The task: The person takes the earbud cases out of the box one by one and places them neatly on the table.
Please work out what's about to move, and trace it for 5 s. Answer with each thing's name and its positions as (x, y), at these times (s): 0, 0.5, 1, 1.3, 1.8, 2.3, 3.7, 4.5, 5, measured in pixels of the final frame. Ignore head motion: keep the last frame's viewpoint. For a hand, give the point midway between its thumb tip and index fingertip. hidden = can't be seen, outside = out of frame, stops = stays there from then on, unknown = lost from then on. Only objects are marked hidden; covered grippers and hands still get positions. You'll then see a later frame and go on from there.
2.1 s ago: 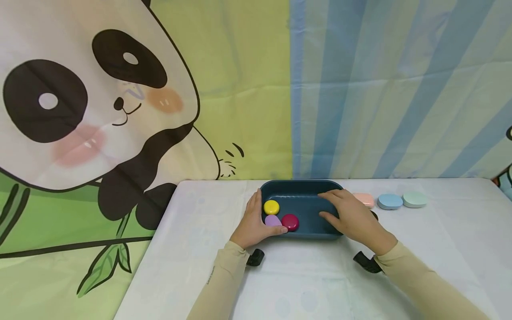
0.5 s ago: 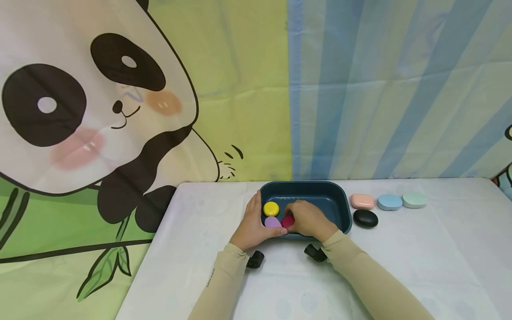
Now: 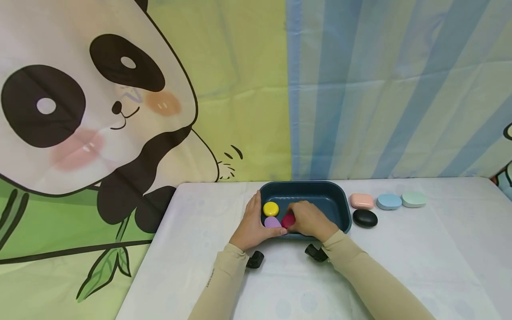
magenta earbud case: (290, 220) (295, 215) (304, 210) (314, 209) (336, 206) (354, 206) (390, 219) stops
right hand: (285, 224) (291, 217) (301, 212) (311, 210) (332, 208) (350, 209) (388, 221) (389, 223) (373, 216)

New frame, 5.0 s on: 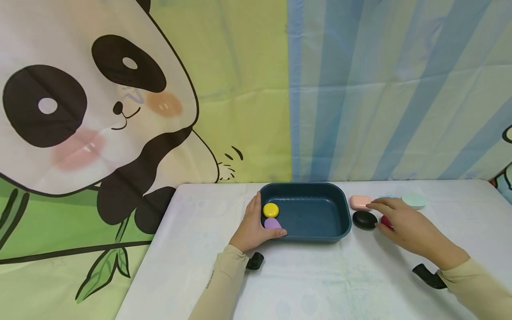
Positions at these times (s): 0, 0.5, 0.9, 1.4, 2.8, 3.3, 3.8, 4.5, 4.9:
purple earbud case: (273, 225) (273, 225) (273, 225) (273, 225) (275, 224) (281, 221) (297, 213) (323, 208) (343, 206)
right hand: (373, 218) (339, 212) (310, 211) (286, 214) (269, 226) (275, 224) (292, 216) (320, 210) (341, 208)

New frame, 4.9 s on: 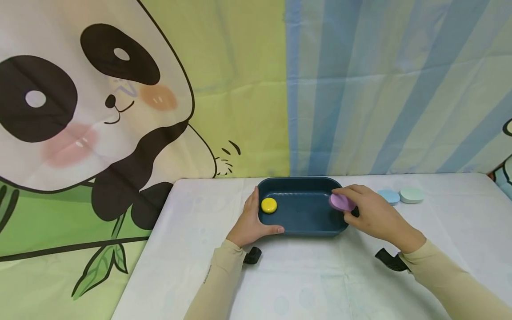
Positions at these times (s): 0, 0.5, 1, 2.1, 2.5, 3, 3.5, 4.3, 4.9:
purple earbud case: (342, 202) (368, 204) (391, 206) (415, 215) (415, 216) (417, 216) stops
right hand: (339, 203) (366, 206) (389, 209) (412, 216) (410, 217) (380, 205) (327, 203) (288, 205) (268, 207)

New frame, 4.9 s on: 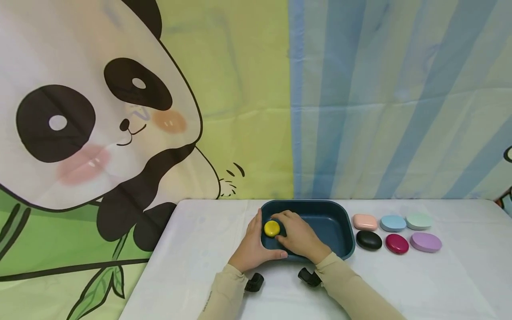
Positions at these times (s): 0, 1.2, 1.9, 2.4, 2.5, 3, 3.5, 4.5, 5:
yellow earbud case: (271, 228) (274, 233) (275, 226) (282, 225) (284, 225) (298, 225) (319, 228) (357, 239) (369, 247)
right hand: (271, 228) (270, 236) (271, 227) (278, 228) (279, 228) (294, 229) (315, 233) (355, 243) (365, 251)

